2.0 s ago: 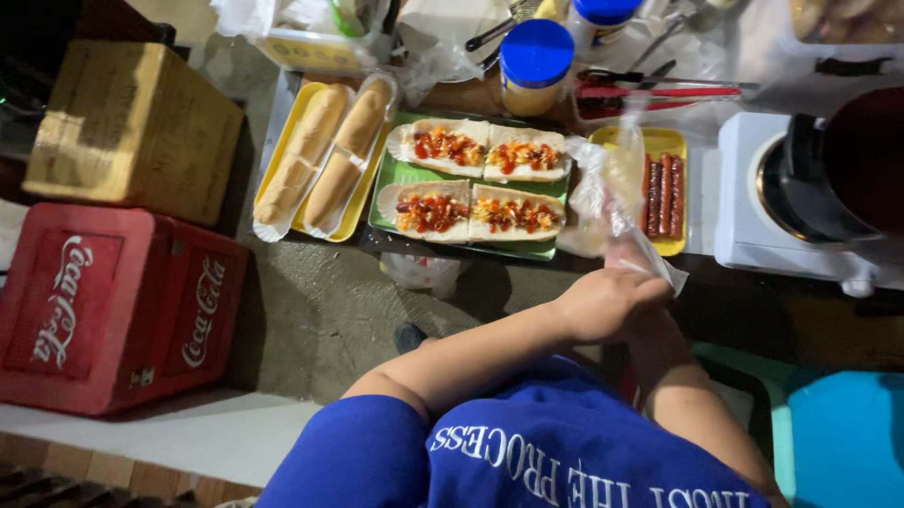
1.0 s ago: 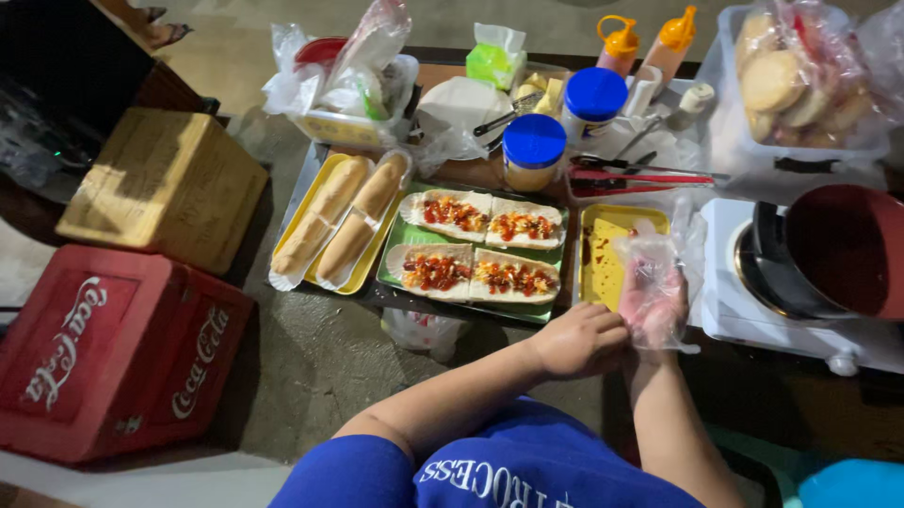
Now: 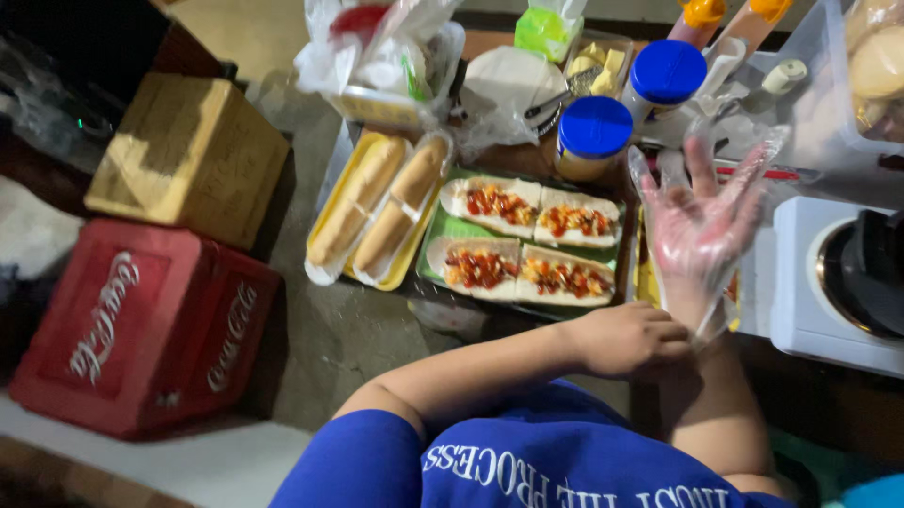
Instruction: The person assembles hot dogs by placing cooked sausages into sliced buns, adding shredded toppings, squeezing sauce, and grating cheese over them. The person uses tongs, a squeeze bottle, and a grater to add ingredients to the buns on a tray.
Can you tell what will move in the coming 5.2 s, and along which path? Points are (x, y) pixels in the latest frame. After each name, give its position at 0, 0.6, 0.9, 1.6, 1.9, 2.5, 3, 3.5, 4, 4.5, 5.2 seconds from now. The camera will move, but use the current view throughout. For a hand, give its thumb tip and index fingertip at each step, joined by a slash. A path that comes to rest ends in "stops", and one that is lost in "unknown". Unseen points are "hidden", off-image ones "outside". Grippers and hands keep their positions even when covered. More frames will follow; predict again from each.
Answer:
metal hand grater with black handle: (568, 92) (576, 92) (578, 112) (568, 84) (571, 49) (571, 259) (595, 314) (592, 312) (564, 315) (550, 306) (587, 315)
small chunk of yellow cheese: hidden hidden hidden (600, 81) (618, 44) (633, 275) (627, 300) (623, 313) (608, 293) (583, 287) (625, 307)
left hand: (663, 380)/(692, 359) (567, 134)/(558, 115) (563, 150)/(554, 136) (546, 117)/(540, 114) (537, 97)/(526, 93) (530, 312)/(537, 292) (584, 356)/(581, 340) (582, 370)/(580, 355) (562, 373)/(565, 360) (546, 366)/(554, 352) (581, 374)/(587, 364)
right hand: (758, 196)/(756, 150) (621, 72)/(628, 54) (608, 123)/(614, 98) (593, 98)/(596, 71) (607, 61)/(606, 41) (651, 266)/(647, 261) (616, 289)/(630, 286) (616, 290)/(624, 293) (593, 277)/(601, 281) (572, 271)/(579, 271) (618, 289)/(627, 293)

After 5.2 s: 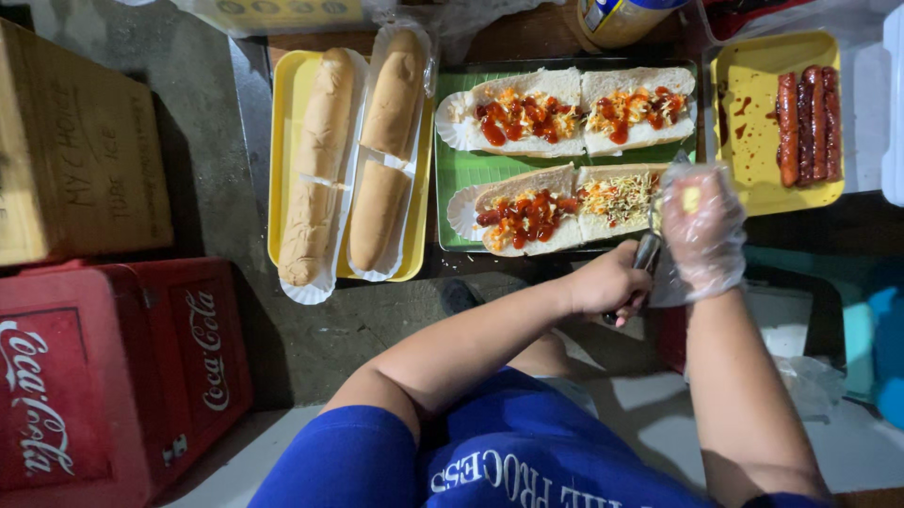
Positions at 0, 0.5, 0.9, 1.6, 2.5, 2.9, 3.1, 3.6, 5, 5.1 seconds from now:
metal hand grater with black handle: (655, 226) (682, 222) (679, 223) (614, 229) (675, 213) (686, 211) (692, 214) (588, 215) (513, 233) (521, 224)
small chunk of yellow cheese: (689, 199) (729, 183) (727, 179) hidden hidden hidden hidden hidden hidden hidden
left hand: (651, 290)/(650, 274) (674, 280)/(670, 269) (670, 281)/(665, 268) (615, 285)/(614, 267) (663, 279)/(664, 263) (681, 272)/(682, 259) (683, 276)/(682, 262) (591, 283)/(597, 251) (501, 286)/(510, 266) (503, 288)/(513, 268)
right hand: (675, 178)/(689, 180) (714, 164)/(723, 169) (706, 162)/(719, 165) (638, 178)/(644, 165) (705, 165)/(716, 153) (721, 164)/(734, 156) (726, 167)/(735, 161) (604, 163)/(617, 159) (531, 167)/(539, 178) (538, 165)/(545, 179)

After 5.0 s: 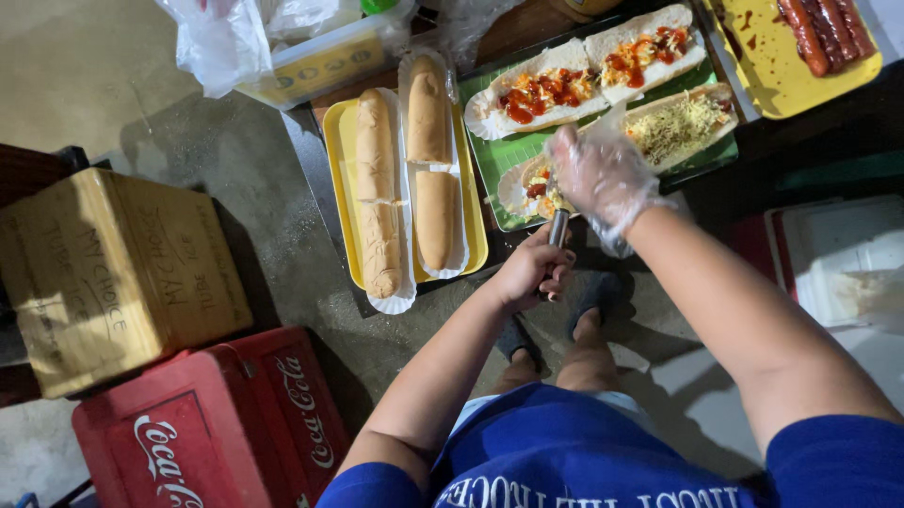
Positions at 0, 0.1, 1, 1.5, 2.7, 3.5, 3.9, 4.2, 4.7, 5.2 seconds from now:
metal hand grater with black handle: (561, 207) (567, 196) (564, 194) (587, 195) (610, 183) (654, 167) (642, 167) (607, 192) (602, 192) (632, 183)
left hand: (565, 259)/(568, 239) (567, 260)/(571, 241) (575, 244)/(572, 229) (592, 244)/(596, 222) (621, 237)/(628, 211) (670, 221)/(671, 209) (661, 231)/(663, 218) (628, 247)/(633, 214) (626, 244)/(626, 215) (656, 243)/(655, 219)
right hand: (561, 141)/(570, 151) (567, 137)/(576, 149) (571, 161)/(566, 142) (582, 138)/(580, 132) (599, 132)/(586, 116) (640, 105)/(632, 93) (627, 112)/(621, 96) (590, 137)/(576, 123) (597, 129)/(590, 102) (609, 123)/(589, 109)

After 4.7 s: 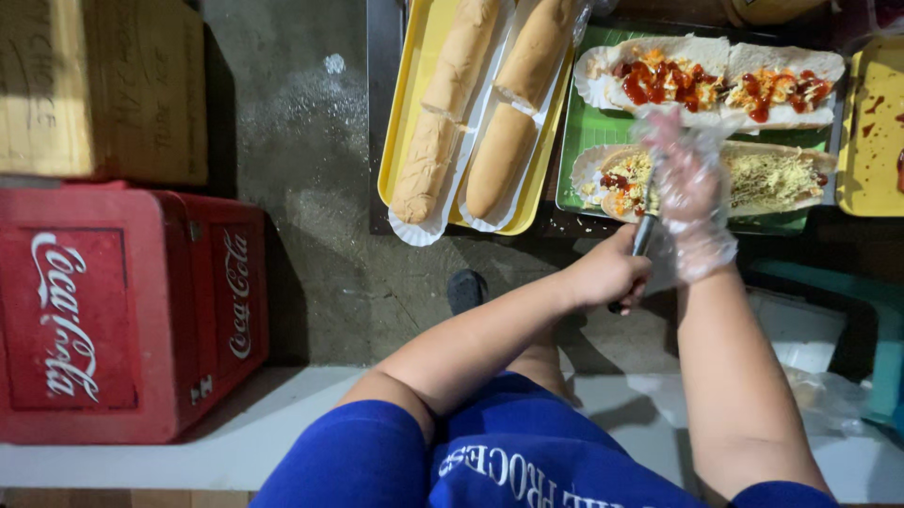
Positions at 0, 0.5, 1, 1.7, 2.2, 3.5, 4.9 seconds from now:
metal hand grater with black handle: (648, 209) (681, 213) (693, 214) (709, 212) (691, 206) (717, 131) (719, 116)
left hand: (648, 268)/(657, 241) (676, 279)/(683, 256) (697, 275)/(701, 250) (710, 273)/(711, 248) (697, 274)/(705, 246) (670, 158)/(696, 161) (680, 159)/(673, 154)
right hand: (685, 145)/(696, 114) (699, 144)/(691, 121) (729, 150)/(716, 135) (739, 151)/(725, 133) (706, 143)/(699, 126) (786, 97)/(776, 73) (746, 89)/(736, 65)

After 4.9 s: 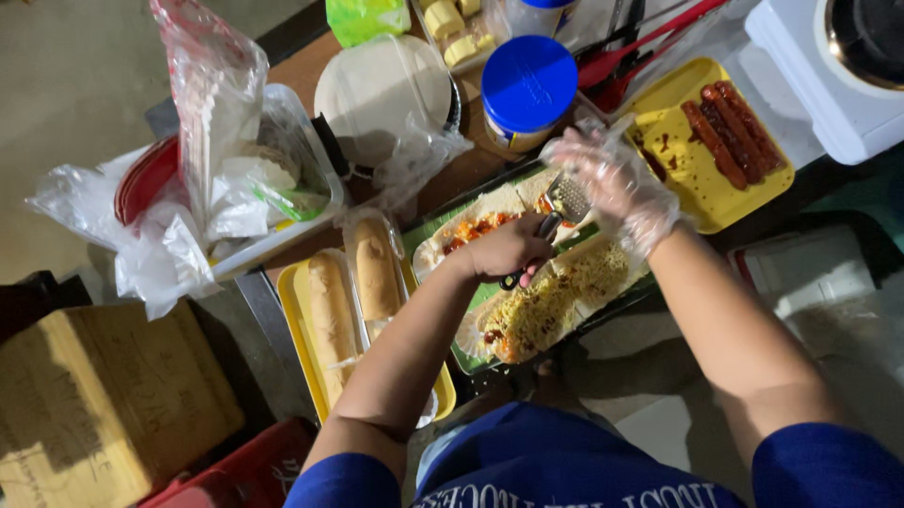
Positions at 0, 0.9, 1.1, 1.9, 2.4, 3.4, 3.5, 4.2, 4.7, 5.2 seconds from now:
metal hand grater with black handle: (559, 207) (561, 204) (568, 190) (580, 191) (565, 194) (571, 195) (571, 197) (570, 189) (580, 186) (571, 192)
small chunk of yellow cheese: hidden hidden hidden (612, 173) (606, 175) (596, 178) (597, 190) hidden hidden hidden
left hand: (553, 254)/(546, 252) (557, 239)/(556, 232) (562, 229)/(555, 228) (554, 237)/(562, 227) (545, 237)/(546, 227) (552, 246)/(555, 236) (549, 248)/(561, 235) (564, 228)/(571, 228) (564, 233)/(555, 244) (570, 218)/(570, 225)
right hand: (566, 175)/(545, 165) (574, 165)/(565, 136) (570, 161)/(568, 120) (622, 139)/(592, 123) (584, 151)/(561, 136) (624, 151)/(615, 124) (601, 174)/(579, 148) (587, 181)/(554, 156) (615, 146)/(605, 106) (584, 202)/(581, 155)

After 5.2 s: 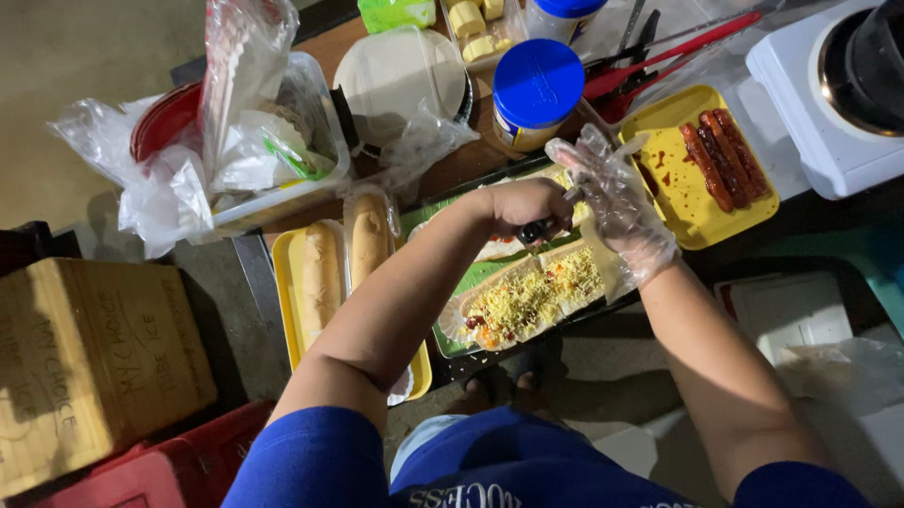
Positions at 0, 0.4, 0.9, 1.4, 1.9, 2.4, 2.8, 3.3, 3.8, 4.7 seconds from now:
metal hand grater with black handle: (568, 199) (578, 189) (573, 199) (560, 207) (545, 218) (557, 210) (557, 214) (561, 195) (500, 221) hidden
left hand: (564, 224)/(564, 231) (566, 230)/(559, 234) (547, 245)/(552, 247) (535, 257)/(537, 258) (531, 245)/(536, 240) (542, 254)/(543, 256) (555, 240)/(554, 233) (533, 248)/(534, 240) (476, 258)/(458, 260) unknown
right hand: (578, 203)/(580, 153) (603, 143)/(595, 107) (599, 170)/(581, 136) (586, 174)/(561, 152) (579, 172)/(570, 132) (590, 136)/(611, 89) (581, 145)/(615, 114) (602, 145)/(591, 117) (543, 224)/(544, 169) outside

